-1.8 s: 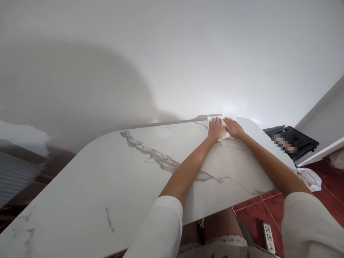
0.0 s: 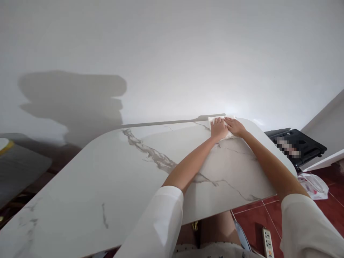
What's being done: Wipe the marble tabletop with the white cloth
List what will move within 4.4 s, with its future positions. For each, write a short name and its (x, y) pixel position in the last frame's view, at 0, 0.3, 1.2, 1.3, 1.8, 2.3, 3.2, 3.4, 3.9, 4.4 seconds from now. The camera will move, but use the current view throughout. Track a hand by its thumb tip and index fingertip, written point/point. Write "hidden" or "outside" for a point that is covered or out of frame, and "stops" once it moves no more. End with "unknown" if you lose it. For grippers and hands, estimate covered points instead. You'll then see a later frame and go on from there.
white cloth: (224, 128) (228, 122) (257, 168) (261, 170) (272, 151) (251, 127) (194, 128) (169, 129) (112, 141) (50, 201)
left hand: (225, 125)/(223, 119) (230, 120)/(228, 115) (261, 167)/(255, 153) (267, 171)/(260, 156) (277, 150)/(269, 140) unknown
right hand: (227, 125)/(223, 119) (231, 121)/(228, 116) (261, 164)/(253, 151) (266, 167)/(257, 154) (275, 149)/(266, 139) (255, 125)/(249, 119) (195, 126)/(193, 120) (168, 128)/(169, 122) (107, 139)/(115, 131) (37, 208)/(62, 179)

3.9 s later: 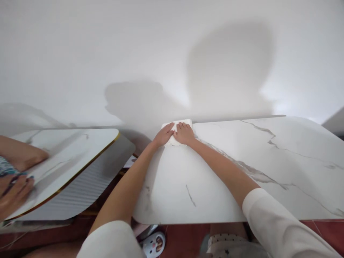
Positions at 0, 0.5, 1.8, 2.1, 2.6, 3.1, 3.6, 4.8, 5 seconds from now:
white cloth: (175, 133) (153, 172) (181, 132) (192, 128) (198, 145) (194, 187) (221, 155) (227, 133) (226, 146)
left hand: (174, 129)/(174, 124) (150, 172)/(152, 155) (180, 129)/(181, 124) (190, 125)/(192, 120) (195, 142)/(197, 133) (192, 186)/(192, 167) (219, 152)/(216, 142) (224, 131)/(224, 124) (225, 144)/(223, 135)
right hand: (174, 132)/(177, 125) (150, 176)/(157, 158) (182, 130)/(183, 124) (192, 127)/(193, 121) (197, 145)/(200, 134) (194, 191)/(197, 169) (222, 154)/(220, 144) (228, 133)/(228, 125) (228, 147)/(228, 136)

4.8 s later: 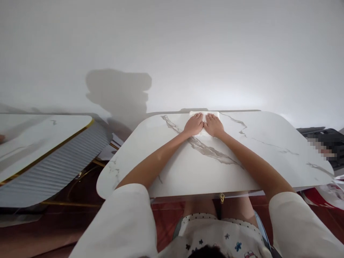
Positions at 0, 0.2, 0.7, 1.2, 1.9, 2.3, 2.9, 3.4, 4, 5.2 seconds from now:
white cloth: (205, 123) (202, 135) (203, 169) (221, 135) (222, 115) (232, 128) (233, 163) (249, 143) (232, 116) (259, 164)
left hand: (202, 121)/(203, 114) (200, 133)/(200, 124) (202, 167)/(202, 151) (219, 133)/(218, 124) (222, 113)/(220, 109) (230, 126)/(228, 118) (231, 162)/(229, 147) (249, 139)/(246, 131) (231, 113)/(230, 109) (259, 164)/(255, 148)
right hand: (205, 122)/(207, 115) (202, 135)/(204, 125) (206, 170)/(205, 154) (223, 134)/(220, 126) (224, 114)/(223, 109) (233, 127)/(232, 119) (236, 164)/(232, 148) (252, 142)/(246, 131) (234, 114)/(231, 109) (265, 164)/(257, 149)

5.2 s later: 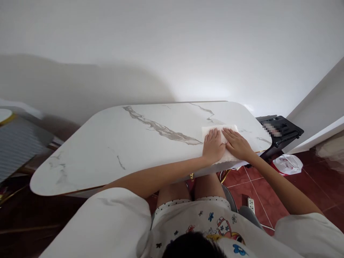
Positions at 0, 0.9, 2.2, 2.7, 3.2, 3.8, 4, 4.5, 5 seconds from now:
white cloth: (223, 143) (217, 110) (240, 131) (253, 128) (237, 110) (186, 108) (157, 109) (97, 118) (49, 161)
left hand: (222, 142)/(220, 130) (217, 108)/(215, 102) (240, 130)/(238, 121) (254, 127)/(250, 119) (237, 108)/(235, 103) (184, 107)/(185, 102) (153, 107)/(157, 103) (92, 117)/(102, 110) (40, 163)/(50, 143)
right hand: (227, 142)/(221, 131) (219, 108)/(216, 103) (243, 131)/(239, 122) (256, 128)/(251, 120) (239, 109)/(236, 104) (186, 107)/(185, 102) (155, 107)/(157, 103) (92, 117)/(98, 109) (37, 162)/(53, 143)

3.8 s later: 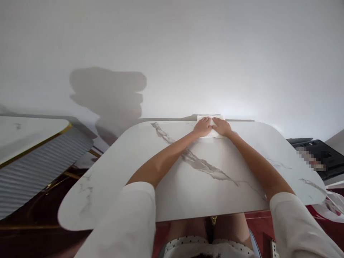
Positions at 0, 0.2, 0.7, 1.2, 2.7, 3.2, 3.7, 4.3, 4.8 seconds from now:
white cloth: (211, 126) (183, 126) (132, 133) (89, 180) (159, 127) (174, 127) (172, 144) (160, 197) (196, 159)
left hand: (210, 125)/(211, 119) (181, 124)/(184, 120) (128, 133)/(137, 125) (82, 181)/(93, 161) (157, 124)/(160, 119) (171, 126)/(174, 119) (170, 142)/(174, 132) (157, 195)/(161, 174) (194, 157)/(194, 144)
right hand: (212, 125)/(211, 119) (182, 125)/(184, 119) (129, 133)/(135, 124) (80, 183)/(95, 162) (159, 125)/(161, 119) (174, 127)/(177, 119) (172, 144)/(176, 133) (161, 200)/(164, 176) (196, 159)/(197, 146)

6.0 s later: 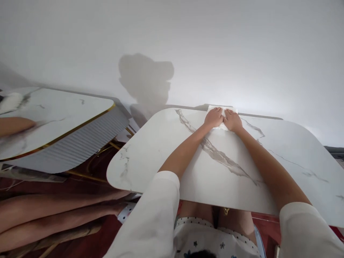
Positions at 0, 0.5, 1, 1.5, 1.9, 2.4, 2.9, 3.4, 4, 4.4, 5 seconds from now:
white cloth: (223, 118) (228, 136) (221, 171) (244, 157) (236, 129) (238, 118) (253, 128) (247, 156) (277, 179) (259, 139) (251, 121)
left hand: (221, 115)/(223, 112) (227, 132)/(229, 123) (221, 169)/(220, 152) (243, 155)/(244, 143) (235, 126)/(236, 121) (238, 116)/(239, 114) (252, 126)/(253, 119) (248, 157)/(248, 144) (278, 176)/(276, 159) (262, 139)/(258, 130) (256, 120)/(253, 113)
right hand: (225, 117)/(225, 111) (230, 134)/(232, 125) (225, 172)/(224, 154) (248, 158)/(244, 143) (239, 128)/(236, 120) (242, 117)/(239, 111) (255, 127)/(255, 119) (252, 158)/(251, 144) (282, 177)/(276, 158) (263, 140)/(260, 129) (257, 121)/(254, 113)

